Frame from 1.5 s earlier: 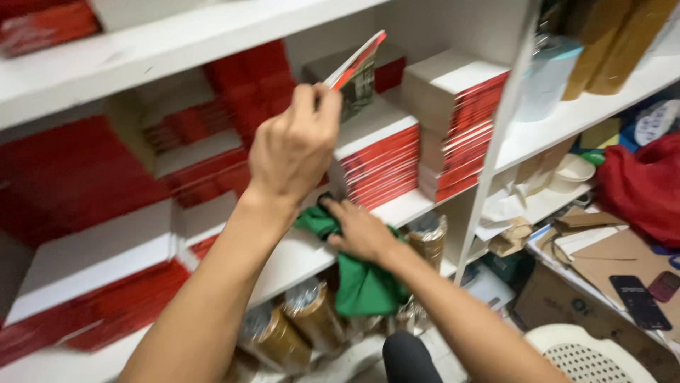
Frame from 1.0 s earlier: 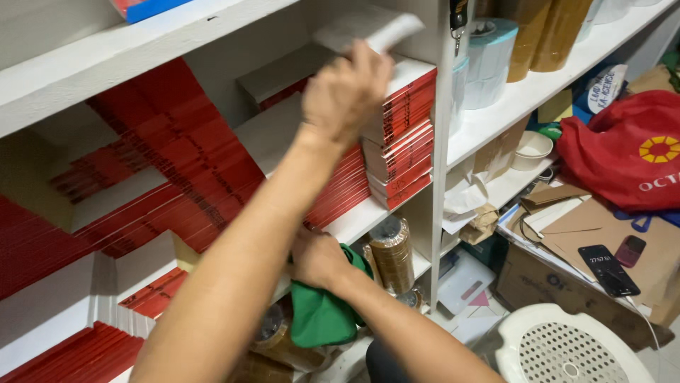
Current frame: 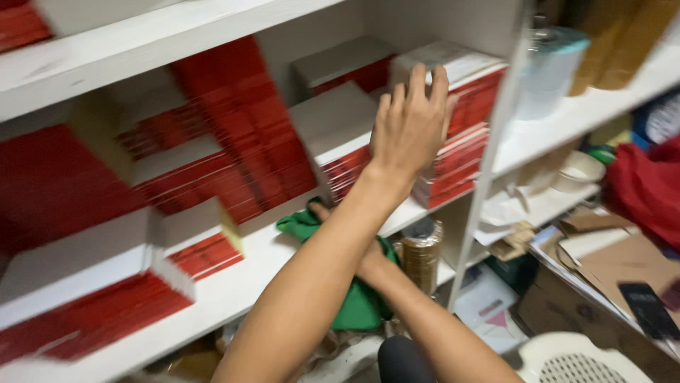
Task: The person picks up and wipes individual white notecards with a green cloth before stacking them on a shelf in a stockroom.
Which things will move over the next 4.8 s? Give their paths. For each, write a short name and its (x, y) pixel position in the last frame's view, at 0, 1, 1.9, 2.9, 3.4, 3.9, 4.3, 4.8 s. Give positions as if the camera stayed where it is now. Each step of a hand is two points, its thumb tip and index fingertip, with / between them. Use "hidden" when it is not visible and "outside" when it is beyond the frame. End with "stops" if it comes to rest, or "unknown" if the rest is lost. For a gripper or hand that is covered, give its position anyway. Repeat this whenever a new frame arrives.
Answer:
green cloth: (356, 287) (314, 263) (293, 263) stops
white notepad with red spine: hidden (146, 99) (223, 144) (404, 53) (441, 53) (447, 61) (446, 62) (451, 68)
left hand: (453, 100)/(433, 71) (158, 127)/(160, 107) (227, 160)/(216, 168) (361, 93)/(357, 111) (417, 53)/(387, 38) (402, 60)/(380, 49) (409, 67)/(390, 64) (400, 55)/(389, 62)
right hand: (321, 245)/(323, 217) (283, 225)/(290, 195) (276, 205)/(241, 153) (481, 27)/(472, 15) (504, 57)/(487, 52) (493, 79)/(479, 60) (507, 91)/(485, 51) (493, 126)/(475, 70)

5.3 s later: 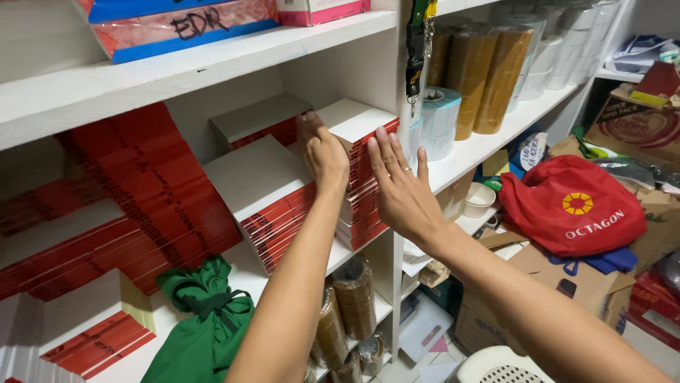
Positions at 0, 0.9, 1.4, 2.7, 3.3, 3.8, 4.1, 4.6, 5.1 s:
white notepad with red spine: hidden hidden hidden (167, 192) (357, 108) (357, 119) (353, 117) stops
left hand: (313, 120)/(316, 125) (196, 294)/(181, 268) outside/(114, 381) outside outside outside outside (248, 199)/(244, 187) (305, 101)/(307, 113)
right hand: (391, 194)/(369, 141) (246, 290)/(205, 276) (76, 233)/(75, 218) (189, 218)/(144, 193) (389, 115)/(388, 99) (395, 135)/(377, 120) (391, 134)/(376, 121) (369, 173)/(389, 121) (351, 180)/(378, 128)

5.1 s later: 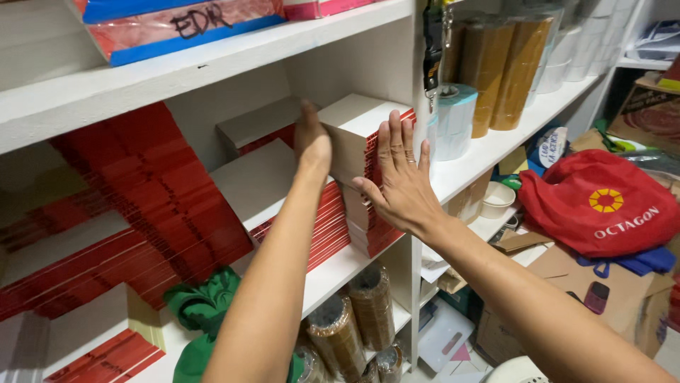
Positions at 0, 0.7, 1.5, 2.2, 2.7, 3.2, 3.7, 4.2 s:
yellow notepad with red spine: hidden hidden (54, 188) (63, 184) (55, 184) (5, 192) (121, 310) (245, 170)
left hand: (302, 99)/(306, 112) (274, 131)/(272, 129) (61, 226)/(60, 210) (35, 222)/(54, 211) (24, 206)/(46, 220) (23, 220)/(20, 210) (50, 311)/(44, 299) (277, 247)/(263, 207)
right hand: (354, 180)/(381, 123) (341, 206)/(358, 158) (243, 318)/(236, 283) (241, 320)/(237, 286) (237, 318)/(233, 286) (243, 321)/(240, 286) (224, 270)/(208, 279) (288, 165)/(278, 162)

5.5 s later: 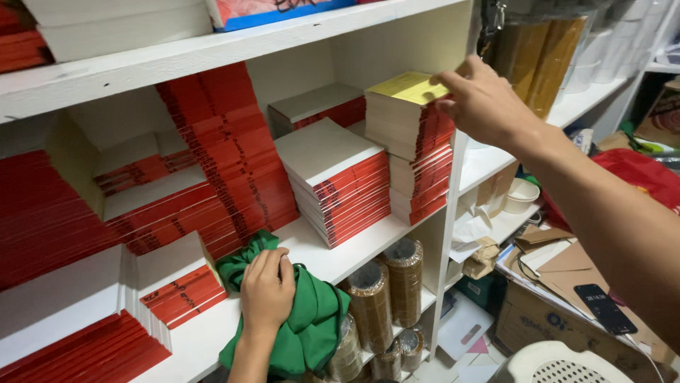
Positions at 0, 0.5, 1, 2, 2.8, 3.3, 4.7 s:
left hand: (283, 259)/(288, 254) (281, 261)/(286, 256) (281, 261)/(286, 256) (282, 261)/(287, 255) (282, 260)/(286, 254) (282, 260)/(287, 254) (281, 265)/(280, 267)
right hand: (435, 104)/(435, 80) (434, 99)/(426, 91) (428, 112)/(420, 83) (431, 111)/(434, 81) (450, 114)/(456, 79) (445, 127)/(437, 82) (161, 161)/(139, 158)

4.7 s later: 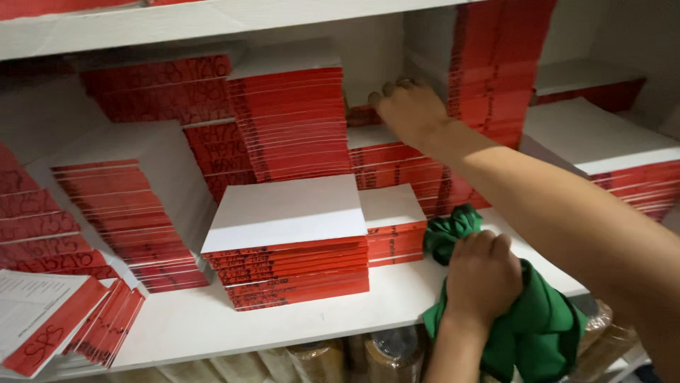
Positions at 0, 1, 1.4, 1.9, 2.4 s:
white notepad with red spine: (372, 101) outside outside outside outside
right hand: (400, 108)/(379, 101) outside outside outside outside

